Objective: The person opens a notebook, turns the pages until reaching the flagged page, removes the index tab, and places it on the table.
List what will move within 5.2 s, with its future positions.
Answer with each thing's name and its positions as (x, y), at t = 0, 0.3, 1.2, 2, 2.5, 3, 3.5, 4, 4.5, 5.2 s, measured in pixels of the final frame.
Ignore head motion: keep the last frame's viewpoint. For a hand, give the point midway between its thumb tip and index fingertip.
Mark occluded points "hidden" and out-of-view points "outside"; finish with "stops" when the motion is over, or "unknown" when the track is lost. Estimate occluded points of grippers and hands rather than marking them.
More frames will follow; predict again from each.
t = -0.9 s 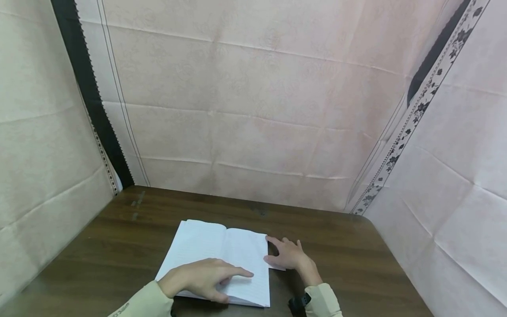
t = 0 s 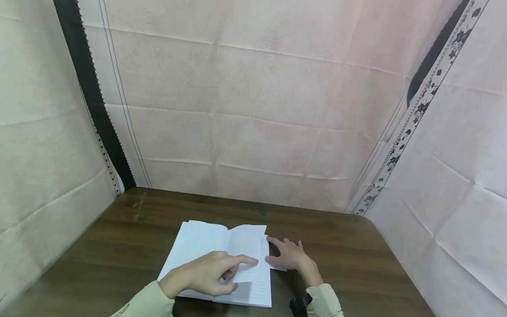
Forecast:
left hand: (245, 274) (244, 267) (237, 263) (229, 273) (223, 253) (213, 257) (194, 261) (193, 256) (210, 269) (230, 289)

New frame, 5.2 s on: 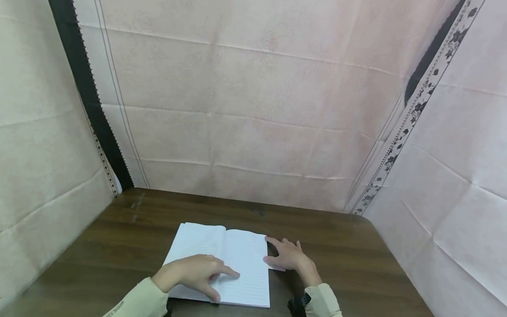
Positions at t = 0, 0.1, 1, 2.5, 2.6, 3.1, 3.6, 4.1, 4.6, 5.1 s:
left hand: (228, 289) (230, 292) (234, 293) (233, 288) (233, 288) (234, 287) (235, 282) (237, 275) (234, 258) (228, 242)

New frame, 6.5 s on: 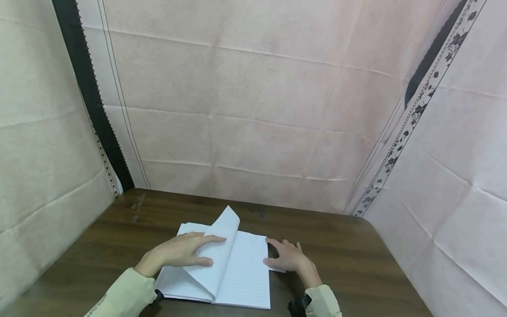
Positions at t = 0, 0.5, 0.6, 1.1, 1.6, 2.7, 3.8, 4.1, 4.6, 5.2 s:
left hand: (217, 252) (213, 251) (210, 251) (199, 258) (202, 259) (218, 277) (235, 296) stops

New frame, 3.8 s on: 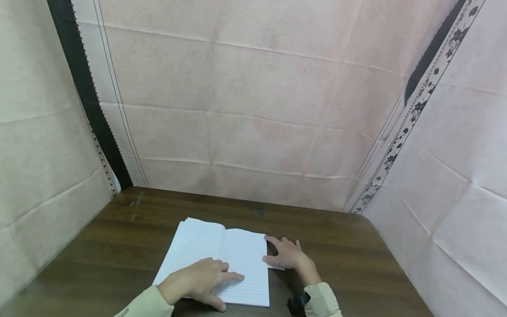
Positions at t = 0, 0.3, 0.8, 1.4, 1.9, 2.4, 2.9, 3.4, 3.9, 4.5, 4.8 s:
left hand: (233, 294) (234, 294) (234, 295) (234, 295) (231, 296) (231, 293) (231, 292) (233, 289) (237, 267) (233, 248) (228, 242)

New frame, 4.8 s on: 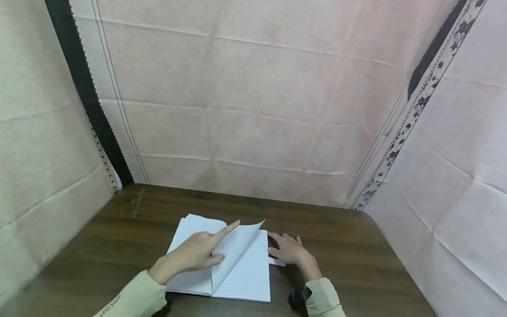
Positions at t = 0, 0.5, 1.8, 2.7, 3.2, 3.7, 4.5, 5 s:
left hand: (228, 239) (215, 239) (202, 255) (211, 266) (214, 271) (214, 275) (229, 283) (230, 283)

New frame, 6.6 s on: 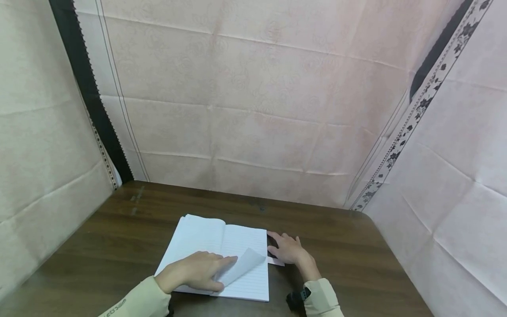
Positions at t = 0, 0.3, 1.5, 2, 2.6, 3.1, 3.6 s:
left hand: (229, 273) (232, 264) (228, 237) (223, 230) (221, 233) (216, 244) (213, 248)

